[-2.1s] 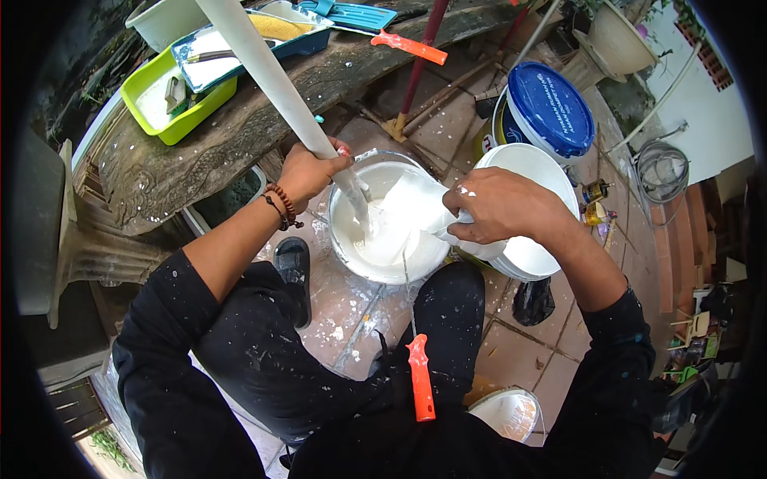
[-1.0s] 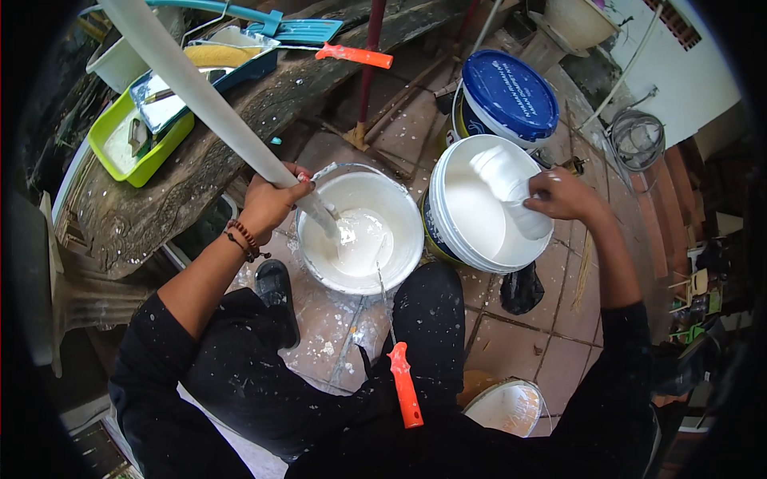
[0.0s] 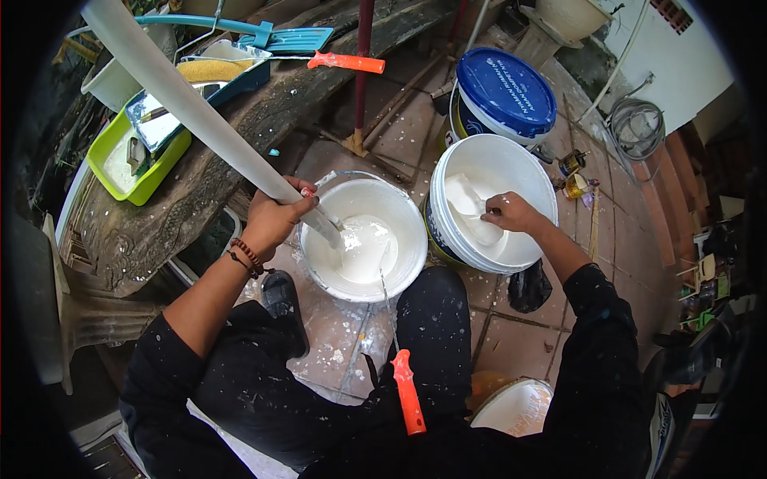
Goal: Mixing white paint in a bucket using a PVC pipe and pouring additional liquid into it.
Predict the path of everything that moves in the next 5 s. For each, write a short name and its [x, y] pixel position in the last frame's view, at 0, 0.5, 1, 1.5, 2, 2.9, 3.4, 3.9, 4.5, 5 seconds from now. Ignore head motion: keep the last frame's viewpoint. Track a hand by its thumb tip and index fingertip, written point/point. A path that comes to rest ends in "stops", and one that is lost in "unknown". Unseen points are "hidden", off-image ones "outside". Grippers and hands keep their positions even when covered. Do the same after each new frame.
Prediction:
white PVC pipe: [216, 134] [220, 129] [226, 128] [231, 134] [227, 136] [244, 145] [244, 141] [252, 140] [244, 144] [251, 139]
cut plastic bottle scoop: [472, 210] [494, 193] [515, 177] [501, 169] [384, 213] [408, 242] [404, 244] [411, 247] [403, 252] [403, 252]
left hand: [315, 201]/[308, 192] [314, 198]/[307, 190] [314, 198]/[310, 189] [312, 198]/[308, 190] [305, 192]/[300, 187] [308, 192]/[303, 192] stops
right hand: [486, 219]/[489, 214] [515, 209]/[520, 204] [533, 193]/[539, 190] [524, 191]/[533, 185] [403, 230]/[415, 222] [386, 249]/[387, 240] [382, 250]/[383, 239] [394, 251]/[388, 241] [384, 257]/[383, 245] [382, 255]/[384, 244]

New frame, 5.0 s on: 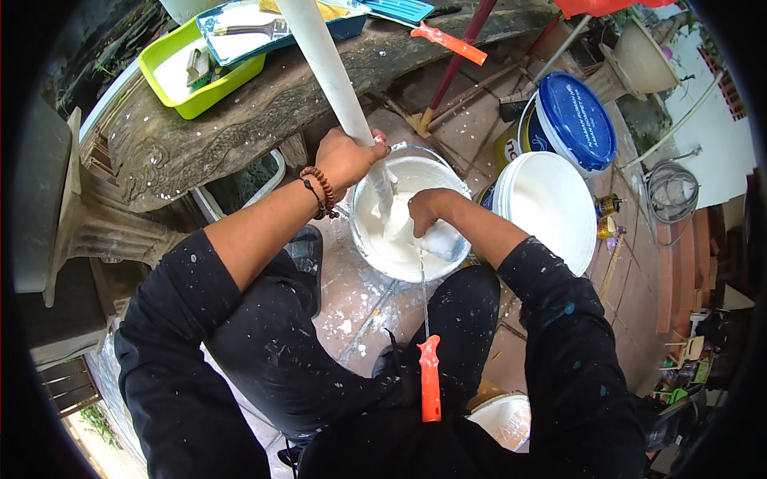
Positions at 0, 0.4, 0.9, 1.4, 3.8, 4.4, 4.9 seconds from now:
white PVC pipe: [336, 84] [327, 79] [316, 66] [328, 63] [348, 80] [353, 90] [370, 96]
cut plastic bottle scoop: [439, 239] [441, 228] [547, 184] [544, 230] [528, 230] stops
left hand: [385, 150]/[377, 146] [381, 148]/[374, 143] [379, 149]/[374, 143] [392, 154]/[384, 147] [390, 154]/[382, 147] [391, 154]/[385, 148] [401, 152]/[394, 143]
right hand: [422, 237]/[425, 227] [438, 227]/[450, 220] [551, 210]/[564, 212] [544, 236]/[553, 229] [670, 407]/[628, 449] [457, 328]/[430, 309] [421, 371]/[429, 341]

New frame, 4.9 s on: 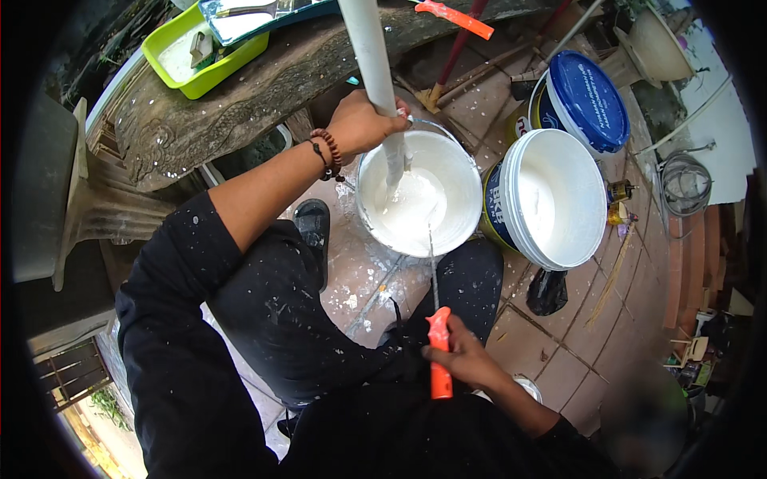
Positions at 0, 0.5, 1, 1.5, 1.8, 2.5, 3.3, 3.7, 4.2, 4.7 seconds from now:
white PVC pipe: [375, 69] [400, 77] [345, 71] [424, 74] [445, 78] [368, 46] [316, 47] [274, 55] [355, 51] [363, 61]
paint roller with orange handle: [439, 329] [518, 318] [523, 290] [521, 298] [503, 280] [500, 268] [493, 277] [449, 347] [441, 348] [441, 348]
small paintbrush with red handle: [406, 146] [415, 154] [396, 164] [436, 182] [439, 187] [416, 182] [408, 185] [402, 188] [423, 189] [439, 190]
left hand: [407, 125]/[401, 116] [421, 137]/[415, 127] [397, 147]/[388, 139] [440, 166]/[435, 158] [442, 169]/[436, 161] [414, 165]/[407, 156] [399, 168]/[395, 157] [391, 173]/[391, 162] [413, 185]/[412, 173] [415, 193]/[415, 173]
right hand: [422, 349]/[432, 318] [522, 347]/[527, 303] [531, 314]/[529, 277] [541, 348]/[546, 288] [509, 302]/[521, 287] [523, 249]/[517, 280] [516, 275]/[506, 298] [445, 373]/[447, 369] [412, 203]/[416, 177] [451, 185]/[453, 176]

